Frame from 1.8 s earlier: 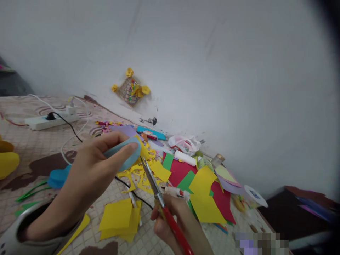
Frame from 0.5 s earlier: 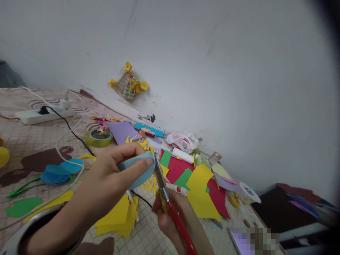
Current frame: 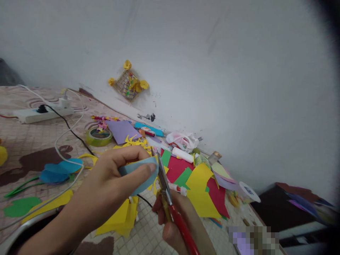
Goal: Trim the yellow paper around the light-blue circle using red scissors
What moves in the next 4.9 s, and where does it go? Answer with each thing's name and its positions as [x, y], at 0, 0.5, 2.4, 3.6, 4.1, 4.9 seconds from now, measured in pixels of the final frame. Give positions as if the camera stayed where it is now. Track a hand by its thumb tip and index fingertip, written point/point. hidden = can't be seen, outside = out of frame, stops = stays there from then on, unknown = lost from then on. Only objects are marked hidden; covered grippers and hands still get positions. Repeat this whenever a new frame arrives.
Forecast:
red-handled scissors: [169, 203] [170, 201] [170, 203] hidden hidden [207, 217]
light-blue paper circle: [141, 175] [141, 174] [139, 178] [145, 196] [146, 197] [163, 249]
left hand: [157, 163]/[149, 180] [156, 164]/[152, 179] [156, 166]/[144, 180] [164, 191]/[151, 198] [166, 193]/[154, 199] outside
right hand: [163, 234]/[153, 209] [169, 218]/[154, 202] [164, 233]/[158, 212] unknown

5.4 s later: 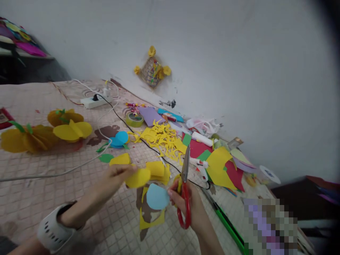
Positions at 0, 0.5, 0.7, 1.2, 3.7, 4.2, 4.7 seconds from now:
red-handled scissors: [184, 184] [205, 182] [206, 181] [203, 173] [263, 195] [261, 199] [233, 148]
light-blue paper circle: [157, 197] [178, 184] [179, 182] [180, 177] [223, 183] [222, 191] [200, 150]
yellow paper circle: [138, 178] [130, 174] stops
yellow paper offcut with round hole: [151, 215] [151, 215] [151, 215] [151, 215] [152, 208] [165, 123] hidden
yellow paper square: [155, 169] [155, 169] [155, 169] [156, 170] [221, 178] [221, 182] [201, 145]
right hand: [166, 188]/[172, 192] [186, 182]/[191, 187] [187, 180]/[192, 185] [189, 176]/[193, 177] [232, 184]/[236, 186] [232, 187]/[232, 186] [205, 145]/[211, 148]

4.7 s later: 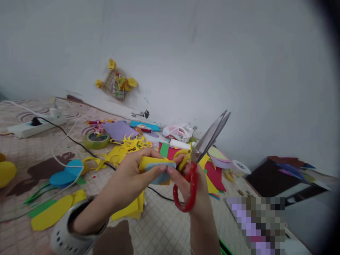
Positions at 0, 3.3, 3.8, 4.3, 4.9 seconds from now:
red-handled scissors: [194, 161] [224, 165] [224, 165] [216, 161] [209, 159]
light-blue paper circle: [159, 172] [170, 179] [170, 179] [169, 185] [168, 171]
yellow paper square: [156, 169] [170, 182] [170, 182] [170, 188] [169, 169]
left hand: [168, 162]/[163, 166] [173, 171]/[166, 179] [175, 171]/[166, 178] [165, 176]/[164, 188] [165, 168]/[159, 178]
right hand: [166, 164]/[173, 165] [179, 165]/[189, 161] [180, 167]/[190, 162] unknown

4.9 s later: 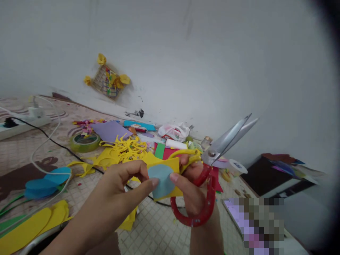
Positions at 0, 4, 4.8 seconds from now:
red-handled scissors: [208, 164] [157, 190] [158, 191]
light-blue paper circle: [161, 181] [108, 163] [114, 164]
yellow paper square: [163, 177] [107, 154] [113, 155]
left hand: [157, 177]/[151, 189] [130, 164]/[121, 176] [137, 161]/[128, 173]
right hand: [166, 176]/[176, 167] [121, 195]/[121, 194] [139, 191]/[136, 198]

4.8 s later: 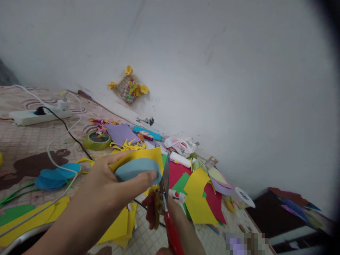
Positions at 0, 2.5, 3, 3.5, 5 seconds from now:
red-handled scissors: [166, 208] [211, 195] [175, 197] [150, 199] [164, 200]
light-blue paper circle: [138, 172] [162, 198] [162, 189] [112, 141] [138, 167]
yellow paper square: [138, 163] [165, 191] [166, 181] [115, 135] [141, 157]
left hand: [159, 174]/[149, 183] [179, 204]/[174, 214] [180, 193]/[174, 197] [138, 140]/[128, 147] [158, 165]/[151, 169]
right hand: [148, 204]/[141, 211] [177, 203]/[184, 194] unknown

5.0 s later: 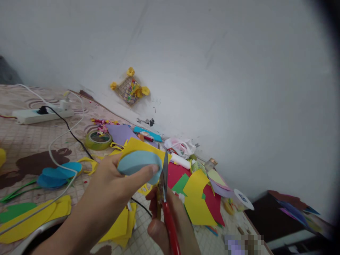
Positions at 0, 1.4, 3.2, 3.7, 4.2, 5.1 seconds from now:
red-handled scissors: [165, 200] [172, 206] [189, 215] [199, 195] [182, 204] [171, 211]
light-blue paper circle: [140, 166] [147, 176] hidden [164, 205] [160, 197] [148, 177]
yellow paper square: [143, 157] [150, 165] hidden [171, 200] [166, 189] [153, 165]
left hand: [160, 165]/[153, 168] [161, 182]/[154, 188] unknown
right hand: [149, 224]/[148, 200] [165, 254]/[160, 194] outside/[175, 208] [171, 205]/[179, 198] [171, 221]/[164, 195] [164, 251]/[160, 199]

